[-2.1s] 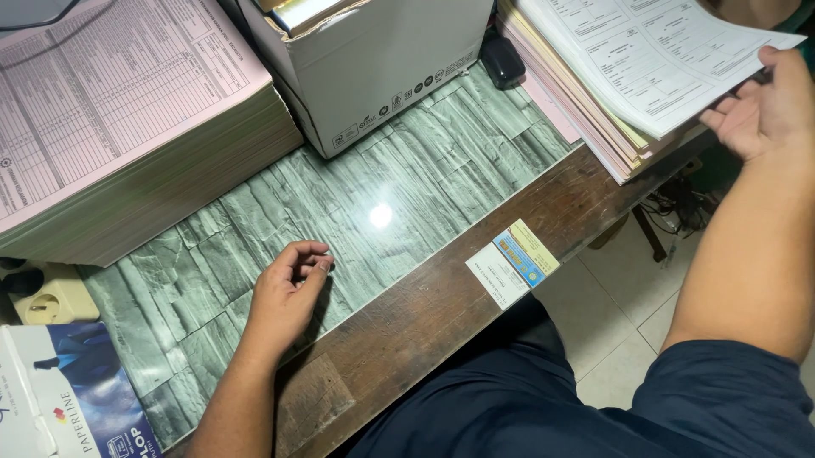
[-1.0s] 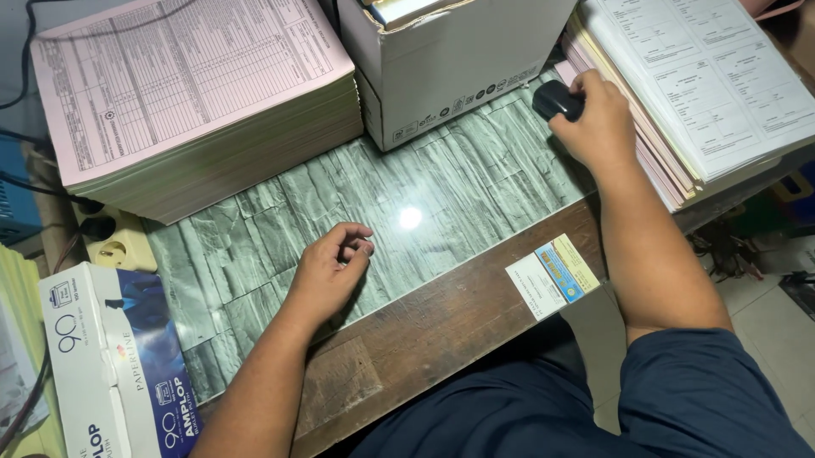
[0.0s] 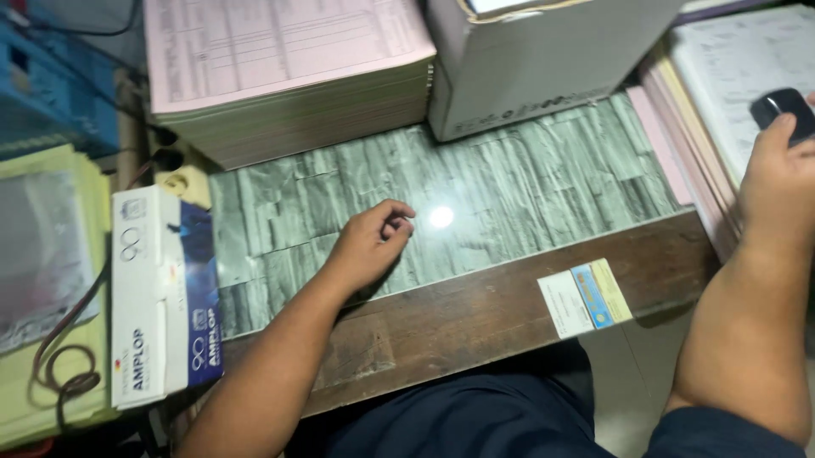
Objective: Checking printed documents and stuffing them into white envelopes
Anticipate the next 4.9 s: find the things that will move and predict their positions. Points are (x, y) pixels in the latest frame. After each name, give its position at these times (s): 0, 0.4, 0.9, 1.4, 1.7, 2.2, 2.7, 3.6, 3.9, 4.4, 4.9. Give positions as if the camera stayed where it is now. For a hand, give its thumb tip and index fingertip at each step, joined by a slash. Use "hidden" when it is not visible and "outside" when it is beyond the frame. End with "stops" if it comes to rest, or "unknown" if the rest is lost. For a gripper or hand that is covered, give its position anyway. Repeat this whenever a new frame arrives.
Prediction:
sheaf of pink-topped multicolour forms: (287, 45) (287, 45) (287, 45) (287, 45) (309, 42) (295, 28) (289, 15) (291, 32) stops
left hand: (406, 227)/(411, 218) (398, 223)/(405, 210) (345, 174)/(342, 154) (362, 87)/(344, 29) (338, 38)/(330, 55) (316, 31)/(328, 33) (313, 37)/(330, 28) (330, 75)/(325, 23) (348, 100)/(338, 43) (343, 76)/(332, 32) (335, 63)/(328, 24)

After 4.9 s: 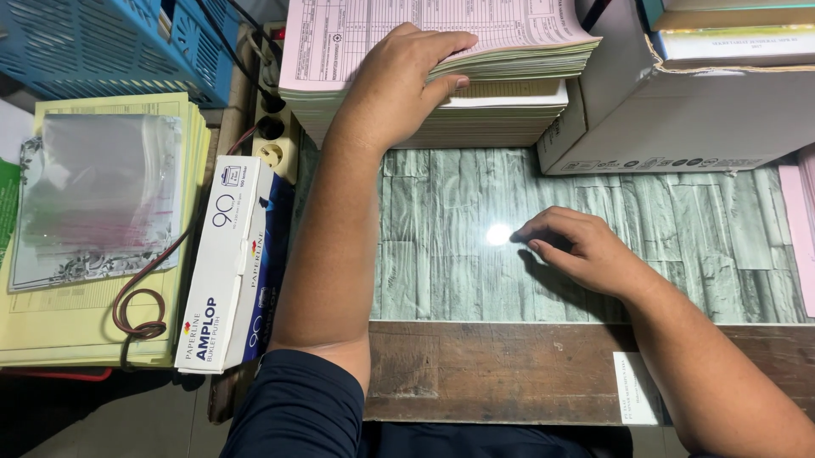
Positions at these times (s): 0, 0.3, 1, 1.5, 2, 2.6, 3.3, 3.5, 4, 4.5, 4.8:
left hand: (466, 79)/(472, 37) (461, 75)/(469, 38) (482, 108)/(473, 69) (511, 83)/(511, 66) (506, 90)/(498, 76) (505, 46)/(504, 50) (481, 36)/(497, 43) (478, 35)/(494, 40) (510, 87)/(501, 44) (502, 81)/(502, 55) (504, 75)/(501, 56)

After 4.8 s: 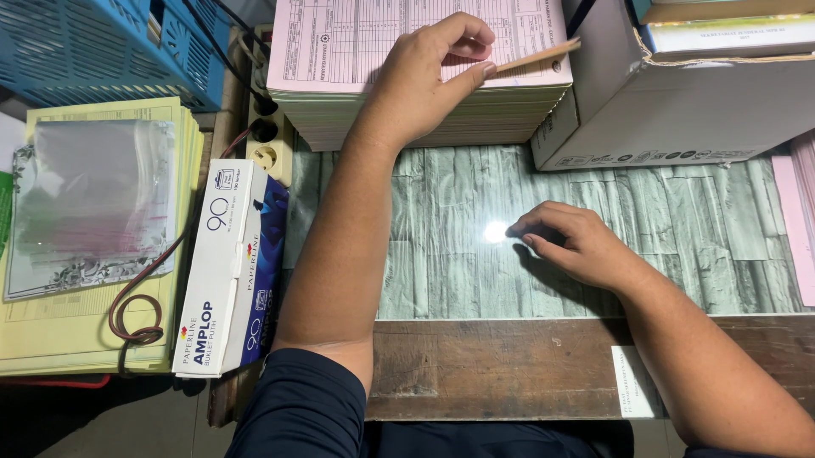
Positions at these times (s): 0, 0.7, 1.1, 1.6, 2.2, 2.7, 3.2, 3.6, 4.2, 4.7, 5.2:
sheaf of pink-topped multicolour forms: (420, 41) (419, 42) (420, 42) (420, 44) (409, 70) stops
white and blue envelope box: (228, 268) (228, 268) (228, 268) (228, 268) (228, 268) (228, 268) (234, 252) (316, 272) (473, 239) stops
left hand: (493, 71)/(489, 52) (486, 67)/(487, 48) (490, 80)/(487, 40) (488, 76)/(486, 37) (494, 104)/(492, 34) (619, 225)/(636, 201) (289, 288)/(193, 226) (310, 322)/(301, 253) (439, 274)/(398, 190) (425, 262)/(380, 185) (399, 222)/(392, 231)
right hand: (528, 238)/(512, 233) (529, 238)/(512, 233) (528, 238)/(512, 233) (528, 238)/(512, 233) (528, 238)/(513, 232) (532, 242)/(520, 235) (526, 247)/(513, 242) (524, 248)/(513, 222) (561, 225)/(538, 194) (536, 269)/(543, 190) (579, 211)/(571, 200)

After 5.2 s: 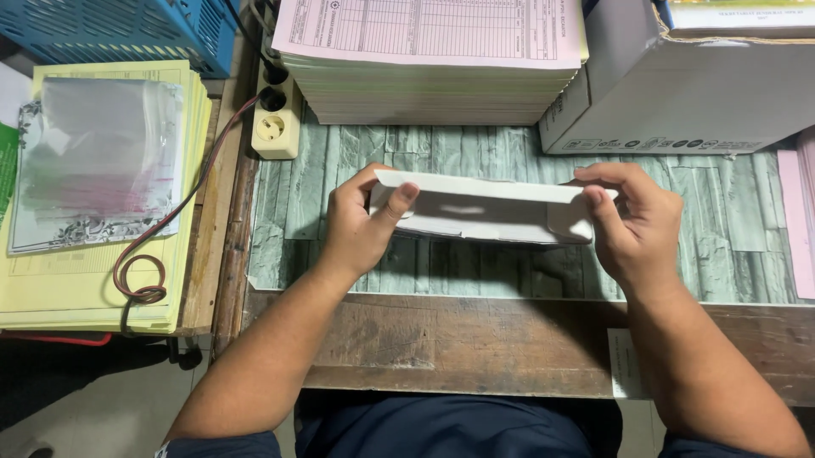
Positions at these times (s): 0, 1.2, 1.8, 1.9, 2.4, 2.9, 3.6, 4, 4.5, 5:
white and blue envelope box: (484, 212) (482, 197) (483, 198) (487, 195) (484, 199) stops
left hand: (409, 188)/(401, 200) (416, 201)/(402, 183) (346, 168)/(370, 158) (378, 181)/(395, 177) (438, 223)/(438, 240) (443, 245)/(436, 241) (452, 247)/(437, 239) (449, 246)/(431, 245) (440, 246)/(444, 220) (442, 244)/(450, 215)
right hand: (588, 186)/(580, 176) (549, 236)/(554, 228) (593, 227)/(588, 210) (594, 228)/(590, 208) (539, 224)/(536, 201) (525, 247)/(536, 191) (522, 254)/(529, 191) stops

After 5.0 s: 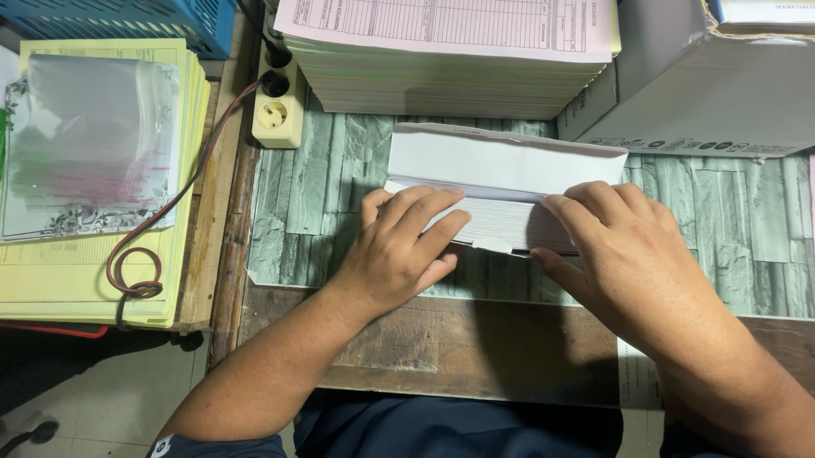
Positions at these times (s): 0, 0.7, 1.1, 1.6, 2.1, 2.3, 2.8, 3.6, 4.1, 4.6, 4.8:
stack of white envelopes: (495, 221) (492, 215) (492, 222) (490, 228) (489, 226) (490, 227) (494, 227) (491, 218) (482, 217) stops
left hand: (450, 246)/(461, 218) (466, 242)/(463, 257) (475, 262)/(443, 196) (472, 257)/(439, 187) (474, 253)/(438, 198) (473, 253)/(438, 201) (476, 264)/(461, 234) (475, 262)/(467, 274) (432, 228)/(391, 131) (430, 219)/(389, 131) (373, 192)/(375, 125)
right hand: (541, 261)/(548, 199) (538, 257)/(547, 200) (539, 264)/(549, 209) (537, 264)/(544, 224) (540, 264)/(548, 215) (539, 264)/(541, 205) (533, 269)/(534, 206) (508, 250)/(509, 205) (489, 247)/(506, 210) stops

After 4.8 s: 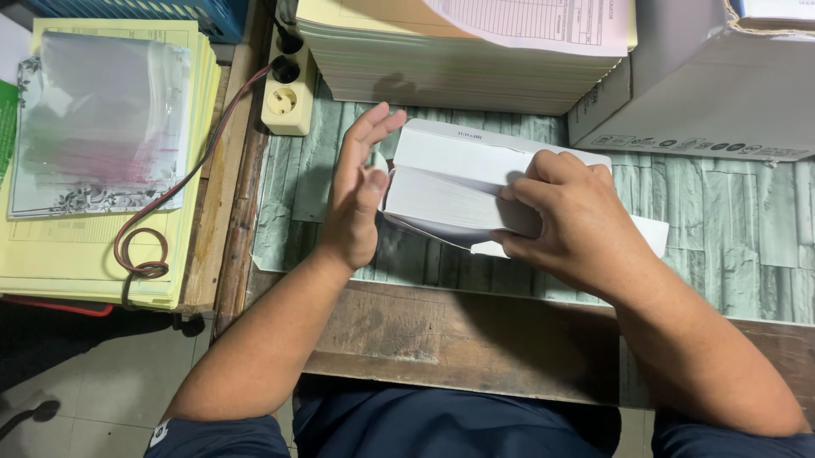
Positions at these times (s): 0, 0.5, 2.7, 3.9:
white and blue envelope box: (497, 201) (488, 203) (248, 199) (207, 202)
stack of white envelopes: (488, 209) (509, 185) (685, 197) (675, 193)
left hand: (384, 178)/(387, 112) (442, 241)/(419, 141) (266, 285)/(179, 278) (251, 285)/(105, 311)
right hand: (497, 242)/(513, 205) (534, 228)/(540, 186) (716, 219)/(722, 186) (708, 214)/(714, 183)

